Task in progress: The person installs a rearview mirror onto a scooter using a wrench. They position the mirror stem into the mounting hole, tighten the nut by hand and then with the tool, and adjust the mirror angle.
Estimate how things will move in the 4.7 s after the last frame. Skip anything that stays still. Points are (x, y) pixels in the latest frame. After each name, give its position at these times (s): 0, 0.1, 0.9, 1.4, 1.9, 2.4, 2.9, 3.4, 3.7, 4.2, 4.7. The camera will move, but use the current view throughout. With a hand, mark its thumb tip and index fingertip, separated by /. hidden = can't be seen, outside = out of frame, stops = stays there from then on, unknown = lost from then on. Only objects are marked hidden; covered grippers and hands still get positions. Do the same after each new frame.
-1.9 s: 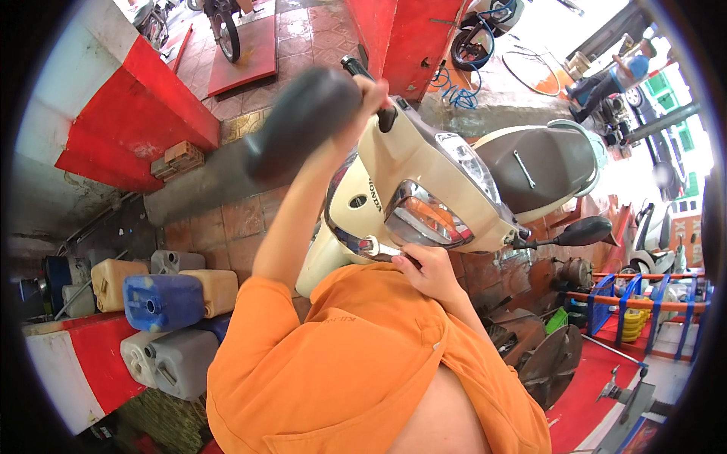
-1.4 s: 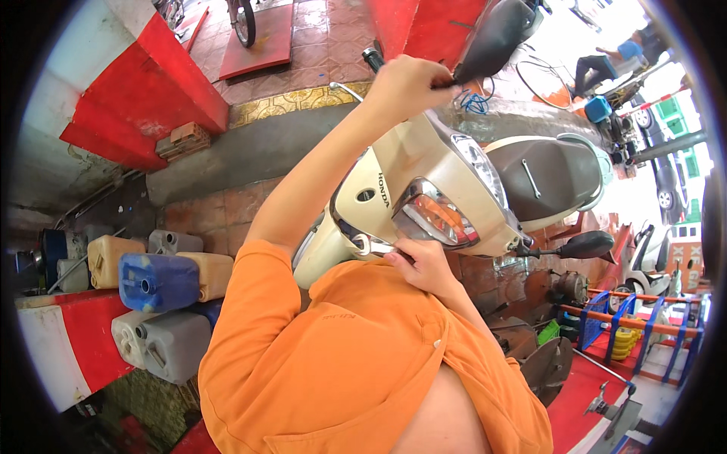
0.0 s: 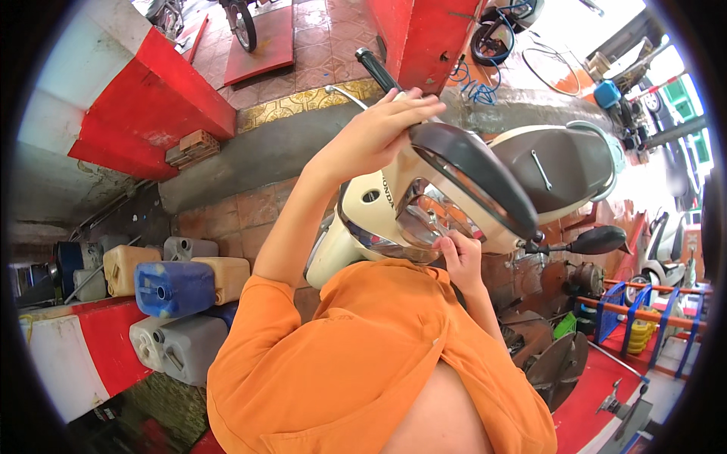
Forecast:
black rearview mirror: (471, 170) (496, 144) (499, 147) (286, 63) (503, 143) (304, 28) (469, 176) (368, 15) (302, 150) (501, 63) (282, 97)
left hand: (400, 134)/(441, 106) (415, 126)/(441, 100) (426, 133)/(445, 109) (394, 84)/(399, 82) (425, 122)/(438, 102) (400, 75)/(407, 77) (406, 125)/(427, 102) (418, 64)/(419, 63) (391, 108)/(398, 84) (431, 95)/(428, 86) (393, 103)/(398, 72)

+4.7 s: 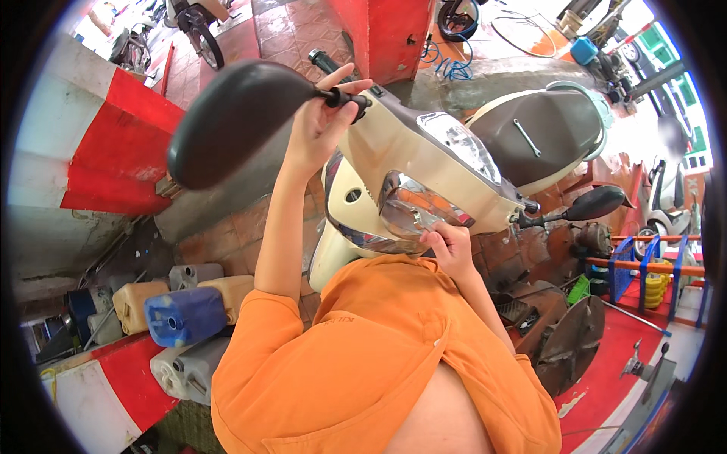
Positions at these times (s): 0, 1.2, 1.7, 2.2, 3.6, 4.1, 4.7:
black rearview mirror: (241, 117) (475, 105) (403, 23) (244, 56) (238, 71) (238, 74) (392, 30)
left hand: (353, 101)/(353, 67) (400, 119)/(412, 95) (406, 55)/(391, 73) (333, 83)/(345, 69) (328, 79)/(347, 72) (331, 69)/(352, 73) (393, 54)/(378, 83)

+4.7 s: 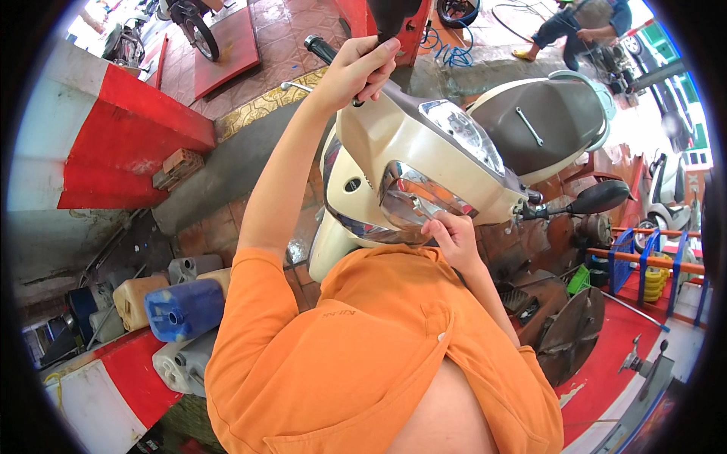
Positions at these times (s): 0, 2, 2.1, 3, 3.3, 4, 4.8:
black rearview mirror: (392, 14) (473, 76) (475, 77) (325, 232) (321, 230) (344, 222) (370, 198)
silver wrench: (429, 215) (568, 98) (574, 92) (546, 118) (545, 117) (549, 123) (549, 123)
silver wrench: (529, 126) (529, 126) (529, 126) (529, 126) (529, 126) (526, 129) (552, 128)
left hand: (394, 39)/(378, 70) (392, 103)/(399, 89) (392, 101)/(400, 87) (309, 129)/(309, 121) (305, 124)/(303, 118) (337, 108)/(325, 104) (355, 92)/(358, 89)
right hand: (430, 221)/(428, 231) (557, 95)/(568, 110) (568, 90)/(580, 105) (544, 130)/(548, 130) (547, 130)/(546, 123) (519, 129)/(518, 117) (559, 117)/(552, 126)

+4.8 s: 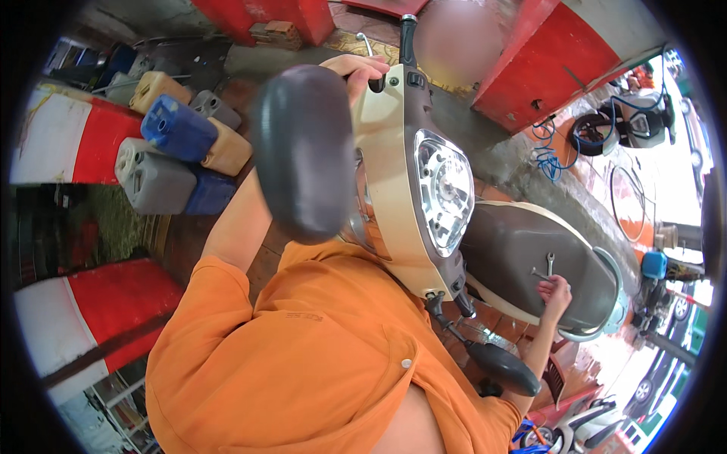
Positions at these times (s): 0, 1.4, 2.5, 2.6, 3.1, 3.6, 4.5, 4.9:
black rearview mirror: (304, 153) (241, 129) (238, 126) (237, 127) (238, 123) (235, 122) (231, 98) (243, 67)
silver wrench: (546, 278) (445, 100) (410, 104) (412, 103) (418, 94) (411, 99) (391, 106) (370, 112)
left hand: (367, 69)/(378, 71) (346, 70)/(362, 81) (339, 67)/(353, 83) (341, 67)/(354, 82) (340, 66)/(353, 81) (338, 67)/(354, 80) (335, 79)/(326, 62) (347, 52)/(339, 57)
right hand: (563, 278)/(551, 278) (442, 123)/(446, 128) (412, 122)/(412, 105) (414, 121)/(416, 103) (420, 108)/(423, 101) (410, 115)/(416, 105) (405, 139)/(412, 116) (377, 133)/(390, 133)

